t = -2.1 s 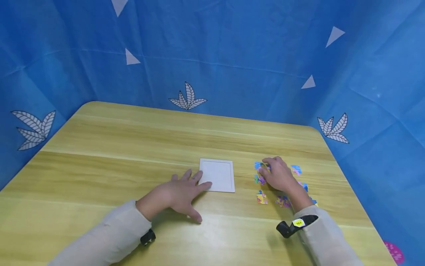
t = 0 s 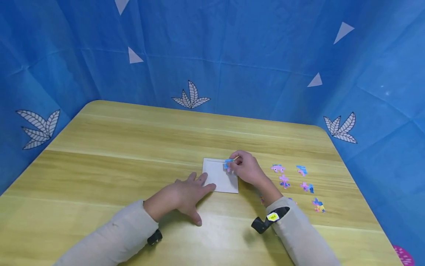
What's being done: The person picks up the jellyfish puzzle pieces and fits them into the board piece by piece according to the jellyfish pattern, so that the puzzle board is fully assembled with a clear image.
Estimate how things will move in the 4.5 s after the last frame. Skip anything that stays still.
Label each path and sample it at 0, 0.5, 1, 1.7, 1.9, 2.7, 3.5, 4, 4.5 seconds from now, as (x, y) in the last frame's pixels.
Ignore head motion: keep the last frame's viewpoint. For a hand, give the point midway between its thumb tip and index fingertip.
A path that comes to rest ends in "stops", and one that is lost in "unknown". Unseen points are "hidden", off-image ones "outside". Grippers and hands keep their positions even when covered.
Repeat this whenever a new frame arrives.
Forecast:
blue corner puzzle piece with pink tab: (228, 165) (214, 165) stops
right hand: (230, 162) (216, 161) (212, 161) (213, 160) (212, 161) (212, 163) (214, 164) (216, 161) (241, 156)

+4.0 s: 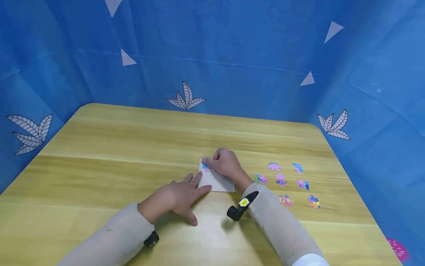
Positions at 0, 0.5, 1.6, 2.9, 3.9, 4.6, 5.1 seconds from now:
pink puzzle piece with jellyfish eyes: (274, 167) (274, 167) (273, 165) (254, 164) (216, 165) stops
right hand: (212, 162) (237, 155) (275, 165) (254, 162) (219, 162) stops

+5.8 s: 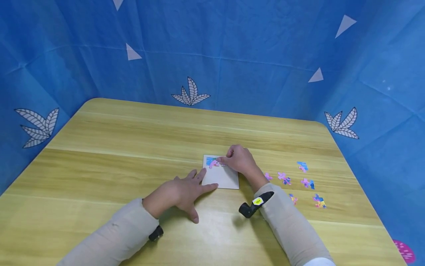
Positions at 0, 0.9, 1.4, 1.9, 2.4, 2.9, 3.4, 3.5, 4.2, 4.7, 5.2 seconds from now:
blue corner puzzle piece with pink patch: (303, 166) (303, 166) (303, 166) (303, 166) (302, 165) (295, 165) (274, 162) (266, 163) (232, 164) stops
right hand: (224, 160) (243, 155) (278, 156) (299, 160) (302, 164) (298, 160) (275, 156) (269, 157) (234, 160) stops

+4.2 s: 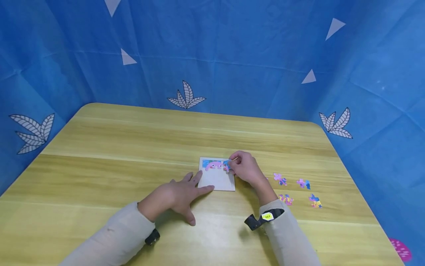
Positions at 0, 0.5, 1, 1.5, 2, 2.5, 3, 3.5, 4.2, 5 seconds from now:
right hand: (230, 161) (228, 161) (228, 161) (227, 161) (227, 161) (227, 161) (238, 158) (260, 171) (262, 176) (261, 176)

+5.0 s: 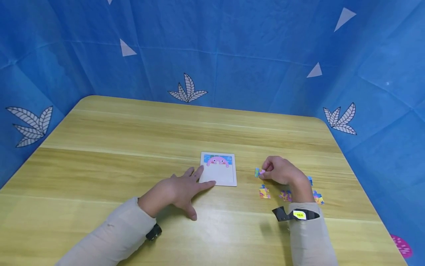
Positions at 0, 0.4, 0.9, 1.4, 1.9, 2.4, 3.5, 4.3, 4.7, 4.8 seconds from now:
green and pink edge puzzle piece: (260, 172) (258, 171) (250, 166) (221, 164) (208, 168) stops
right hand: (263, 173) (261, 171) (252, 167) (224, 160) (213, 164) (213, 164) (238, 155) (279, 171) stops

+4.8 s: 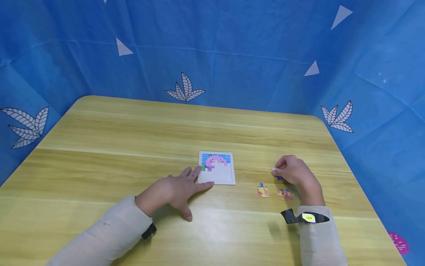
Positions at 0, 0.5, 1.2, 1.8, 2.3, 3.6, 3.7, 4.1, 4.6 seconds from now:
pink and purple center puzzle piece: (277, 174) (275, 174) (242, 165) (218, 167) stops
right hand: (275, 171) (272, 168) (244, 160) (222, 161) (219, 162) (228, 156) (234, 155) (263, 157) (293, 166)

